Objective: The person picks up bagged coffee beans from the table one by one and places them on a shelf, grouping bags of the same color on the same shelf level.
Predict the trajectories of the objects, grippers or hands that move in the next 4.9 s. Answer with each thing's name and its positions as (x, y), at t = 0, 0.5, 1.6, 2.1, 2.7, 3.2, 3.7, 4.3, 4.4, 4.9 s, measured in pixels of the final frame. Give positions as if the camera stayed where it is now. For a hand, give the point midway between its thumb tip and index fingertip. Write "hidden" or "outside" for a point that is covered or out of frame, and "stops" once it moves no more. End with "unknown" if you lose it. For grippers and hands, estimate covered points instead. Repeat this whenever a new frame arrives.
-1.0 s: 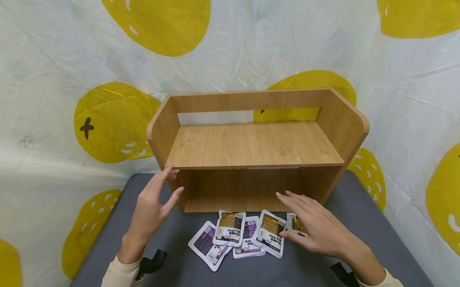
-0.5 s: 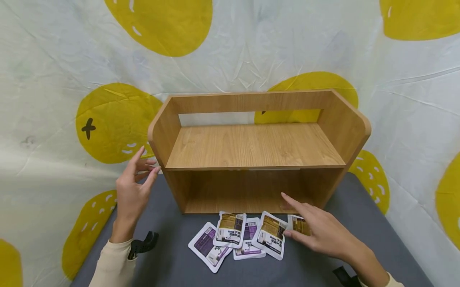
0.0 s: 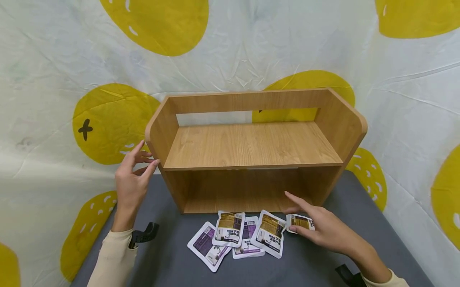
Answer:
right hand: (293, 212) (289, 215) (282, 219) (282, 223) (275, 226) (273, 231) (270, 233) (270, 229) (270, 229) (271, 233)

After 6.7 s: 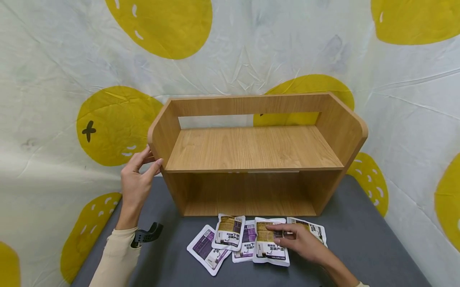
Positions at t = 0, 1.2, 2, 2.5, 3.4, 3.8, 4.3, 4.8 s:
yellow and white coffee bag: (271, 241) (269, 226) (264, 216) (256, 202) (242, 179) (236, 170) (228, 158) (222, 150)
right hand: (276, 236) (275, 222) (272, 211) (265, 197) (253, 174) (247, 164) (239, 153) (233, 147)

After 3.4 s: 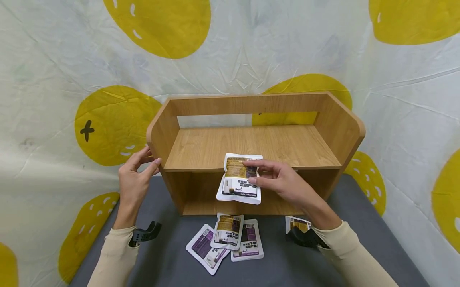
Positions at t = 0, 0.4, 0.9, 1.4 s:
yellow and white coffee bag: (241, 179) (235, 169) (226, 157) (220, 149)
right hand: (252, 174) (245, 163) (238, 152) (231, 146)

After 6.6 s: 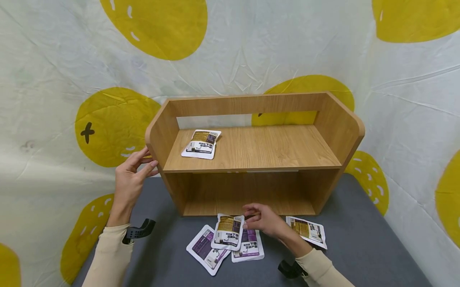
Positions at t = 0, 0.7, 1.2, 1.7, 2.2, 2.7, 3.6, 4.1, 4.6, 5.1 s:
yellow and white coffee bag: (228, 232) (228, 232) (226, 234) (228, 234) (228, 234) (229, 233) (231, 237) (232, 234) (235, 230) (237, 221)
right hand: (247, 219) (239, 224) (235, 229) (236, 230) (233, 228) (233, 224) (235, 229) (239, 227) (241, 222) (244, 212)

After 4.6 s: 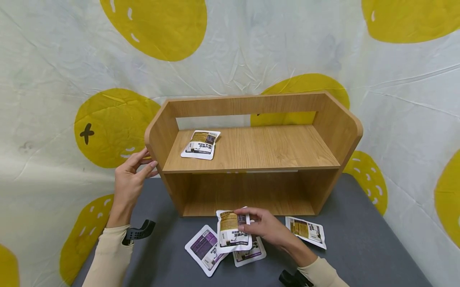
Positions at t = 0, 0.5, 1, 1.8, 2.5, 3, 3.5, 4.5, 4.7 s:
yellow and white coffee bag: (234, 230) (236, 221) (237, 212) (247, 184) (248, 164) (247, 155) (246, 149) (244, 142) (243, 142)
right hand: (241, 222) (243, 212) (245, 204) (255, 175) (257, 155) (257, 148) (256, 141) (255, 134) (253, 134)

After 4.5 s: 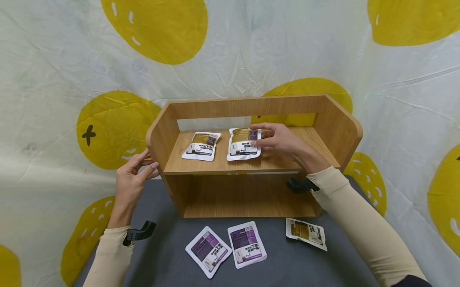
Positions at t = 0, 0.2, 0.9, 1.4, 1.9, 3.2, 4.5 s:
right hand: (255, 135) (254, 136) (253, 137) (258, 139) (262, 141) (284, 174) (303, 210)

